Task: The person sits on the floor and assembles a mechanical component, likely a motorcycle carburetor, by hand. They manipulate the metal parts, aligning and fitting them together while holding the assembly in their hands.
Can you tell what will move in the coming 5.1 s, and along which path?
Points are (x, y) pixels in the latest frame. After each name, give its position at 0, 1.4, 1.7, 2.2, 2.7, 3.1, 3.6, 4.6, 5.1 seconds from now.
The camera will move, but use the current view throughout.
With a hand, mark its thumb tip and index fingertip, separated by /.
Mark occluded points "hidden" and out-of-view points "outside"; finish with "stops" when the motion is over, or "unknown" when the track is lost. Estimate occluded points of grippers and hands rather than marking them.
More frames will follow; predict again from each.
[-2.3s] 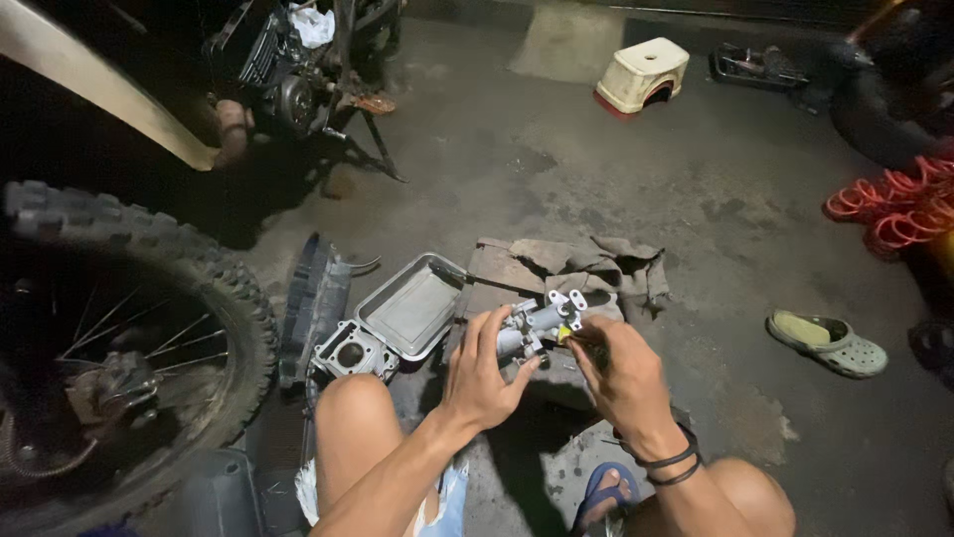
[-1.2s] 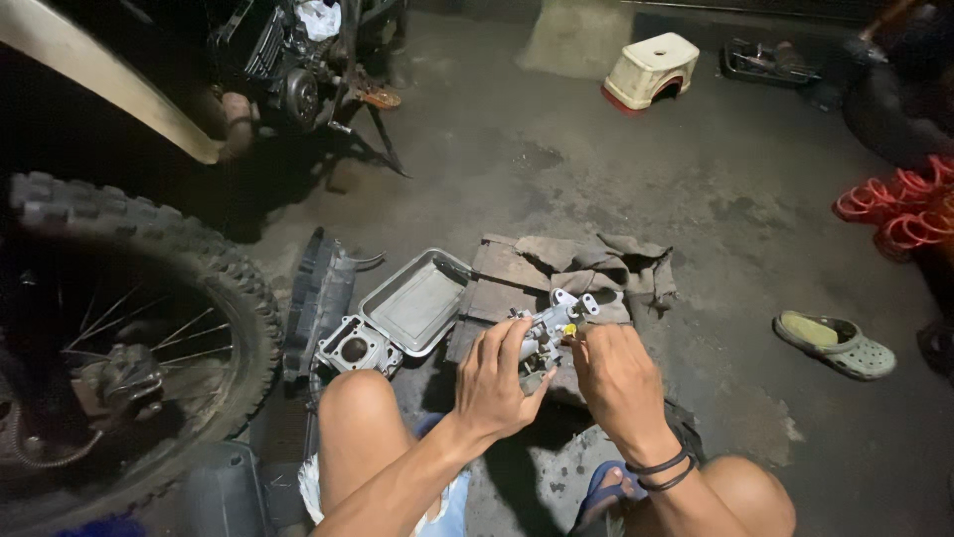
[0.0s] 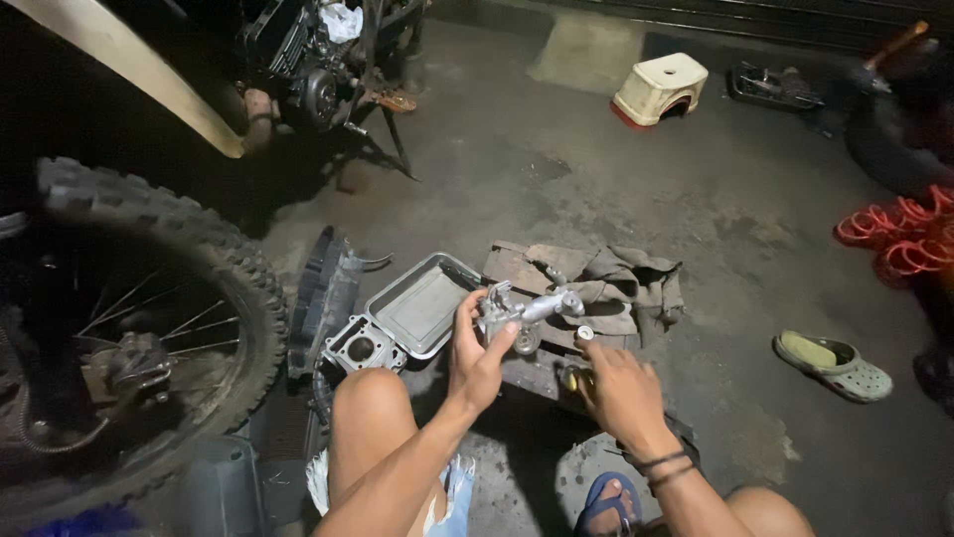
silver metal carburetor body: (522, 315) (532, 318) (529, 316) (534, 319) stops
left hand: (511, 326)/(487, 295) (518, 342)/(495, 297) (507, 328)/(496, 297) (499, 312)/(516, 323) (503, 317)/(521, 322) (497, 313)/(524, 324) (499, 312)/(527, 324) (508, 321)/(518, 312) (519, 335)/(507, 298)
right hand: (583, 389)/(581, 344) (558, 369)/(554, 317) (540, 373)/(537, 325) (556, 367)/(539, 324) (564, 361)/(548, 327) (577, 345)/(561, 310) (585, 345)/(561, 307) (575, 354)/(562, 308) (578, 355)/(568, 307)

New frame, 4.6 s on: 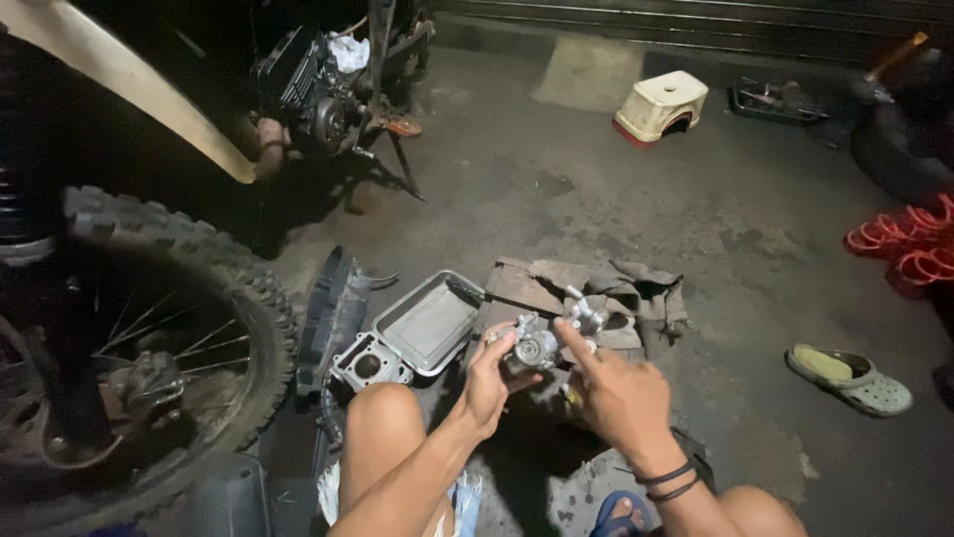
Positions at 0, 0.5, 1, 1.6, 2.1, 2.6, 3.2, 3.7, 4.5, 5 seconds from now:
silver metal carburetor body: (546, 337) (541, 334) (538, 334) (540, 337) (540, 336) (543, 342) (545, 342) (553, 356) (565, 364) (555, 346)
left hand: (510, 336)/(519, 327) (519, 349)/(507, 313) (513, 352)/(504, 313) (514, 356)/(507, 313) (526, 362)/(506, 314) (537, 379)/(510, 333) (544, 387)/(514, 339) (547, 399)/(524, 352) (548, 426)/(551, 370) (547, 390)/(543, 347)
right hand: (577, 369)/(563, 322) (580, 369)/(568, 321) (563, 398)/(547, 340) (555, 401)/(543, 342) (556, 394)/(553, 329) (562, 395)/(556, 336) (573, 392)/(571, 331) (563, 403)/(559, 347) (570, 405)/(576, 337) (577, 408)/(570, 355)

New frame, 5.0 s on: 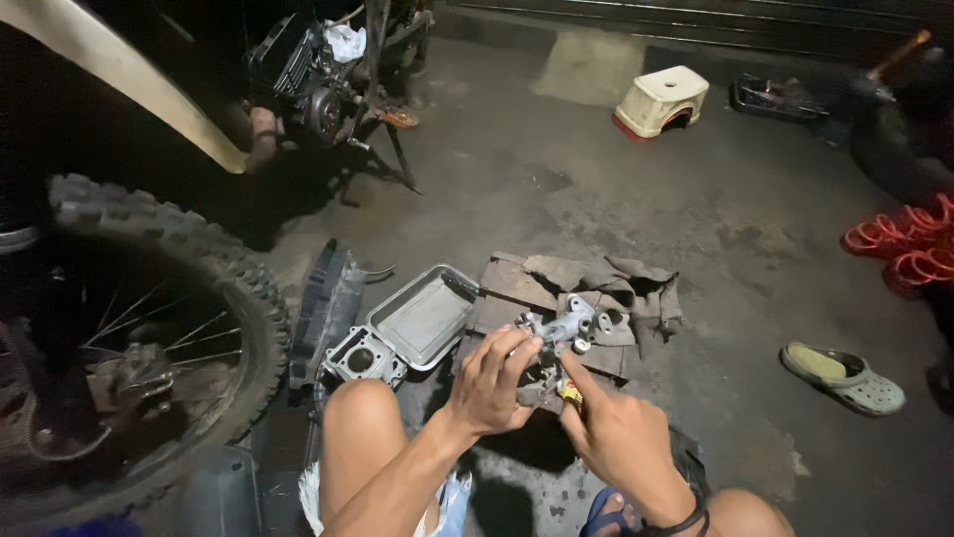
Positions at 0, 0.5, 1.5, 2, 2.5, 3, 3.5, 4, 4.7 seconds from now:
left hand: (540, 387)/(536, 344) (550, 381)/(531, 334) (541, 367)/(517, 317) (535, 363)/(516, 313) (519, 348)/(520, 320) (514, 337)/(518, 327) (509, 333)/(511, 318) (512, 335)/(515, 321) (510, 349)/(501, 311)
right hand: (570, 405)/(564, 352) (561, 401)/(557, 338) (563, 390)/(550, 330) (562, 398)/(549, 332) (559, 403)/(545, 337) (567, 396)/(543, 339) (567, 392)/(543, 343) (566, 394)/(541, 335) (560, 382)/(544, 329)

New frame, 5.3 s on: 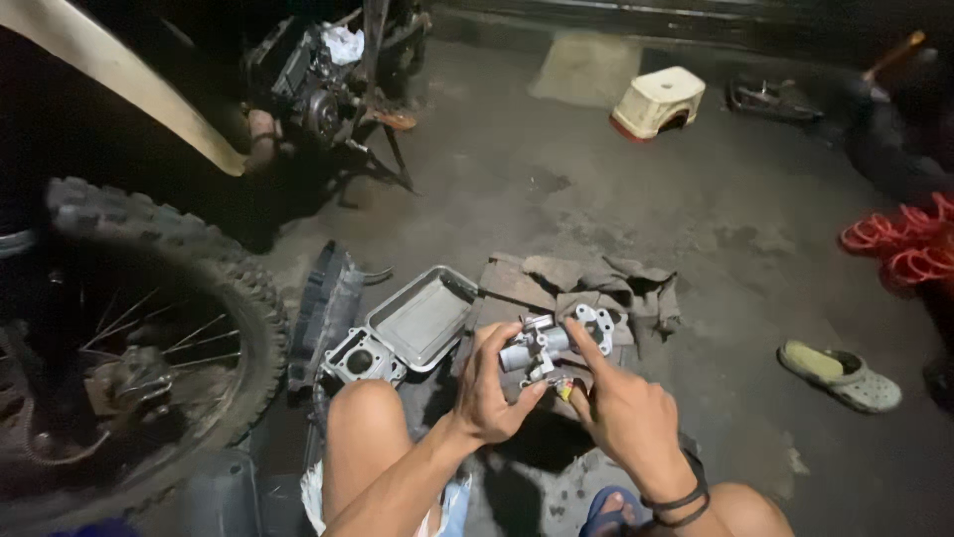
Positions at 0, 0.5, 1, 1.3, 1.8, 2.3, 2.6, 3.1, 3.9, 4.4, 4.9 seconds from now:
silver metal carburetor body: (546, 345) (551, 352) (553, 343) (557, 351) (556, 355) (544, 352) (544, 345) (527, 337) (539, 344) (539, 343) (532, 337)
left hand: (537, 383)/(516, 328) (548, 401)/(543, 359) (537, 388)/(552, 369) (533, 393)/(554, 384) (541, 394)/(549, 388) (530, 395)/(528, 373) (544, 393)/(507, 350) (525, 365)/(492, 322) (547, 387)/(516, 348) (544, 388)/(515, 346) (539, 381)/(507, 338)
right hand: (569, 390)/(571, 321) (565, 396)/(577, 324) (574, 396)/(576, 326) (572, 395)/(574, 324) (557, 400)/(558, 329) (552, 405)/(551, 335) (556, 403)/(550, 332) (560, 395)/(552, 326) (554, 393)/(574, 322) (553, 384)/(586, 314) (552, 392)/(572, 318)

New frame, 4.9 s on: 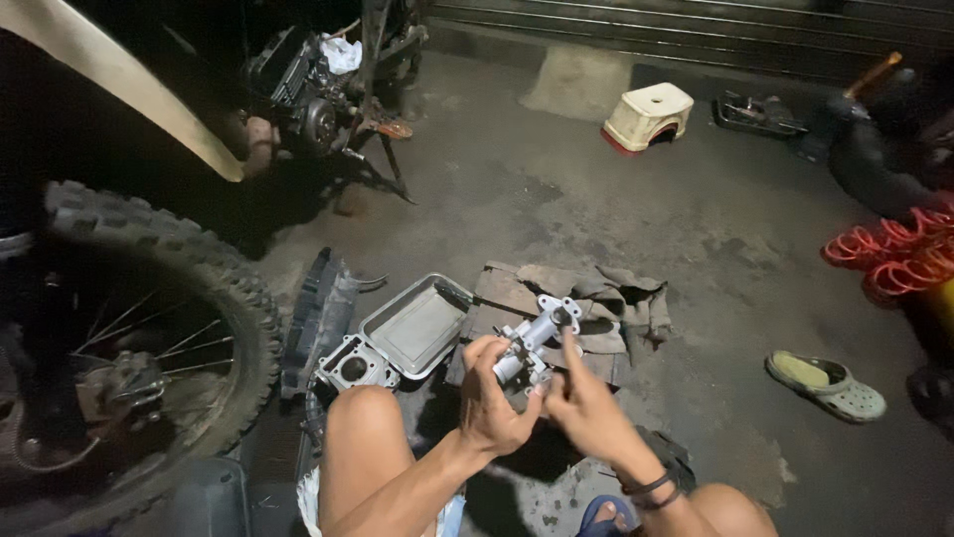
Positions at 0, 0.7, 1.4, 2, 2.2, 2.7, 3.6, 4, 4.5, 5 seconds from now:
silver metal carburetor body: (529, 343) (529, 342) (528, 342) (537, 334) (525, 329) (519, 342) (525, 352) (532, 351) (548, 357) (544, 360)
left hand: (535, 387)/(504, 344) (534, 384)/(504, 342) (532, 385)/(504, 343) (540, 374)/(512, 328) (531, 368)/(501, 324) (507, 369)/(487, 321) (519, 397)/(502, 360) (528, 406)/(515, 367) (538, 404)/(554, 394) (531, 405)/(541, 398)
right hand: (548, 398)/(568, 325) (556, 398)/(567, 324) (554, 400)/(562, 323) (546, 378)/(576, 314) (530, 386)/(555, 315) (547, 405)/(533, 335) (553, 385)/(547, 316) (540, 411)/(536, 350) (565, 386)/(573, 332) (561, 406)/(567, 403)

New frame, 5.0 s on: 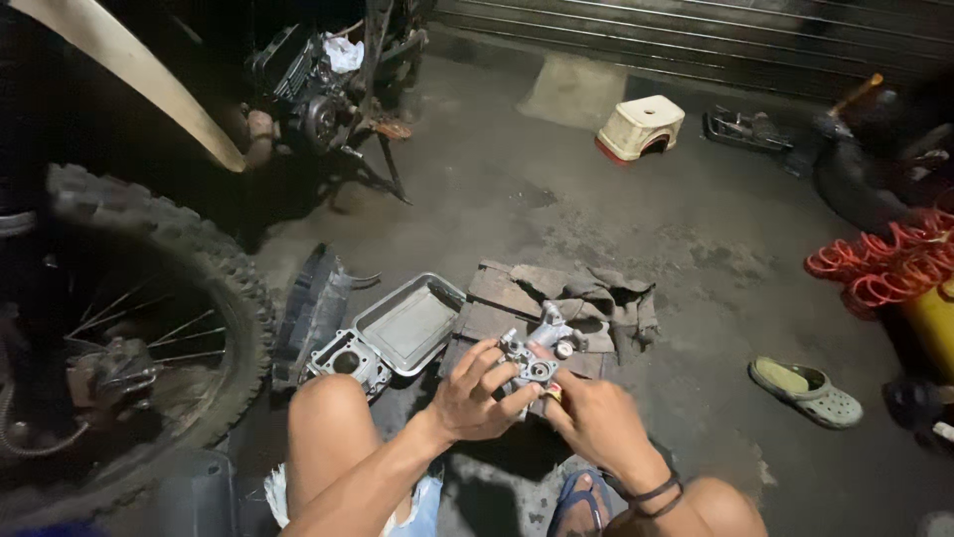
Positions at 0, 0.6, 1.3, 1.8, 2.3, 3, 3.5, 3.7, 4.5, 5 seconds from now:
silver metal carburetor body: (537, 351) (524, 342) (506, 338) (493, 330) (503, 329) (507, 330) (507, 331) (513, 335) (506, 331) (514, 336)
left hand: (523, 394)/(533, 387) (519, 407)/(513, 377) (502, 381)/(476, 339) (476, 349)/(458, 316) (471, 329)/(479, 330) (475, 331)/(500, 337) (476, 334)/(477, 324) (485, 341)/(483, 325) (473, 327)/(484, 335) (482, 334)/(486, 334)
right hand: (551, 398)/(557, 396) (560, 393)/(547, 331) (533, 395)/(519, 334) (507, 394)/(502, 330) (528, 385)/(508, 335) (546, 393)/(520, 339) (542, 396)/(517, 340) (546, 389)/(520, 335) (541, 387)/(514, 343) (535, 389)/(518, 339)

